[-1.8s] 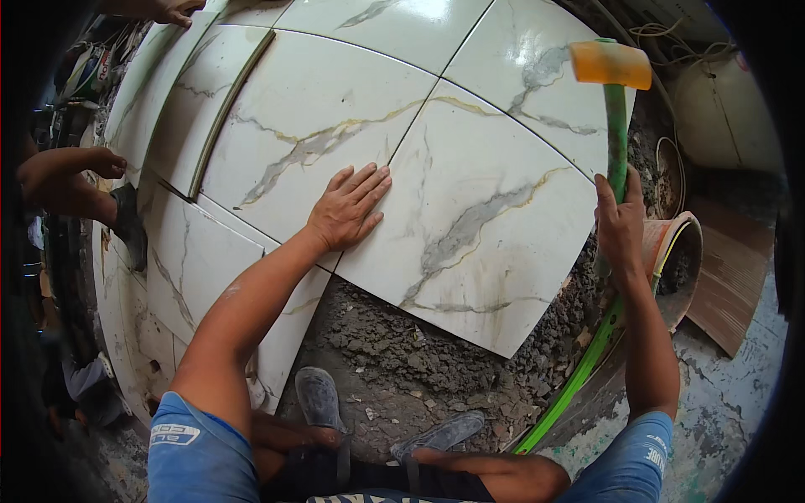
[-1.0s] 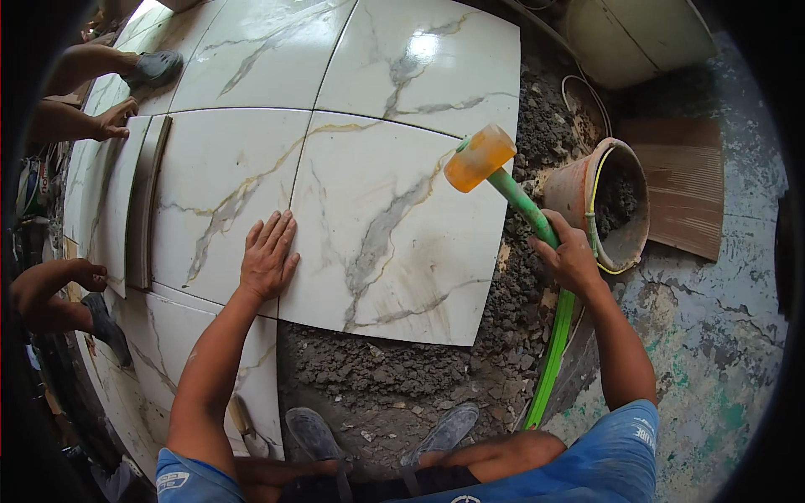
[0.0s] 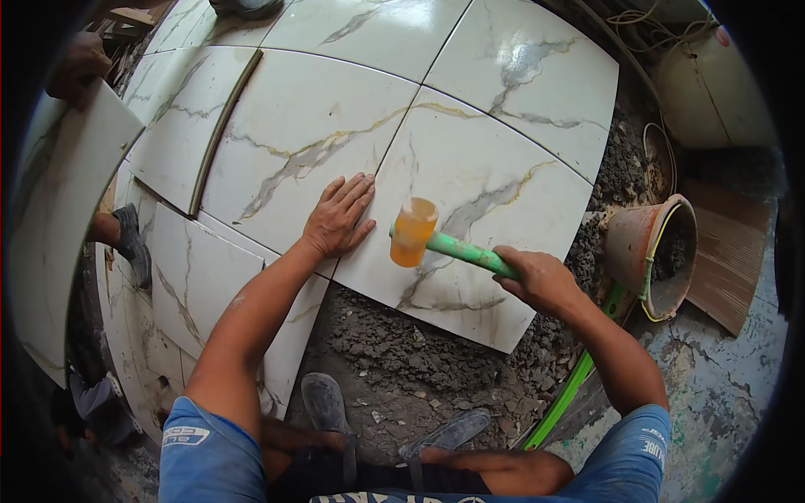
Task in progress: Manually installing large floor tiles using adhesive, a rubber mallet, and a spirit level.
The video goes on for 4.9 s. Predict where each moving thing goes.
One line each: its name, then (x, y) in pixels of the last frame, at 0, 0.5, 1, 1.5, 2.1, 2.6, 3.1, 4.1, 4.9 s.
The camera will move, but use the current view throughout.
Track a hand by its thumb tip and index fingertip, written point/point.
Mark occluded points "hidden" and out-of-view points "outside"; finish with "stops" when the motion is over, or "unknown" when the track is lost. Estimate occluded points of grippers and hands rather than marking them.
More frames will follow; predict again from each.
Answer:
rubber mallet with green handle and orange head: (444, 244) (455, 312) (585, 259) (526, 178) (488, 162) (520, 324) (570, 330) (597, 236) (464, 150)
left hand: (370, 221)/(371, 186) (372, 218)/(374, 184) (348, 245)/(370, 200) (332, 278)/(370, 214) (333, 277)/(367, 215) (330, 274)/(364, 213) (431, 221)/(442, 160) (428, 223)/(402, 145) (424, 264)/(390, 202)
right hand: (505, 270)/(505, 244) (510, 339)/(507, 314) (580, 319)/(585, 299) (531, 236)/(548, 212) (505, 222)/(519, 197) (527, 362)/(539, 350) (554, 345)/(542, 340) (586, 246)/(570, 244) (485, 180)/(490, 163)

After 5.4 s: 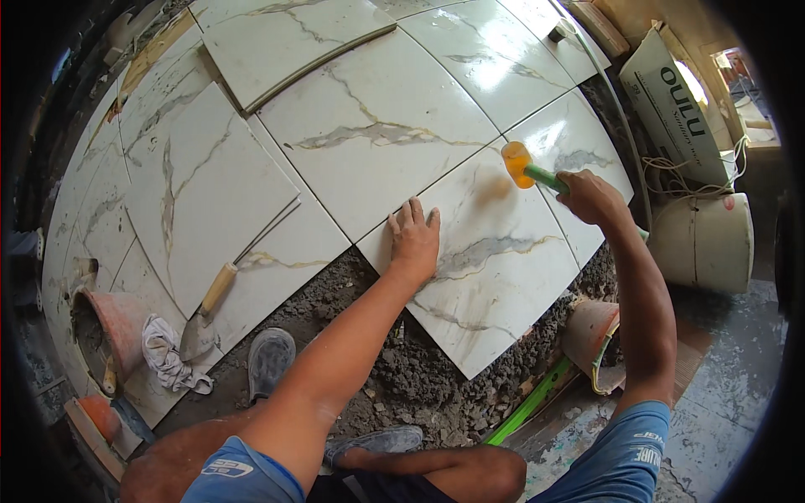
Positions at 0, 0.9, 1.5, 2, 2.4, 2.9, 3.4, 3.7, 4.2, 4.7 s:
rubber mallet with green handle and orange head: (538, 174) (475, 211) (517, 338) (507, 283) (502, 322) (525, 349) (514, 381) (494, 413) (484, 421) (482, 422)
left hand: (431, 268)/(432, 208) (414, 284)/(397, 233) (402, 287)/(387, 229) (387, 295)/(405, 220) (383, 292)/(406, 218) (360, 268)/(380, 222) (390, 276)/(371, 227) (443, 227)/(428, 179) (498, 185)/(493, 140) (537, 220)/(540, 176)
right hand: (560, 189)/(560, 177) (503, 255)/(504, 230) (522, 371)/(532, 351) (499, 308)/(507, 296) (497, 348)/(495, 336) (505, 380)/(515, 363) (490, 398)/(494, 389) (477, 418)/(476, 416) (459, 431)/(461, 428) (455, 439)/(456, 438)

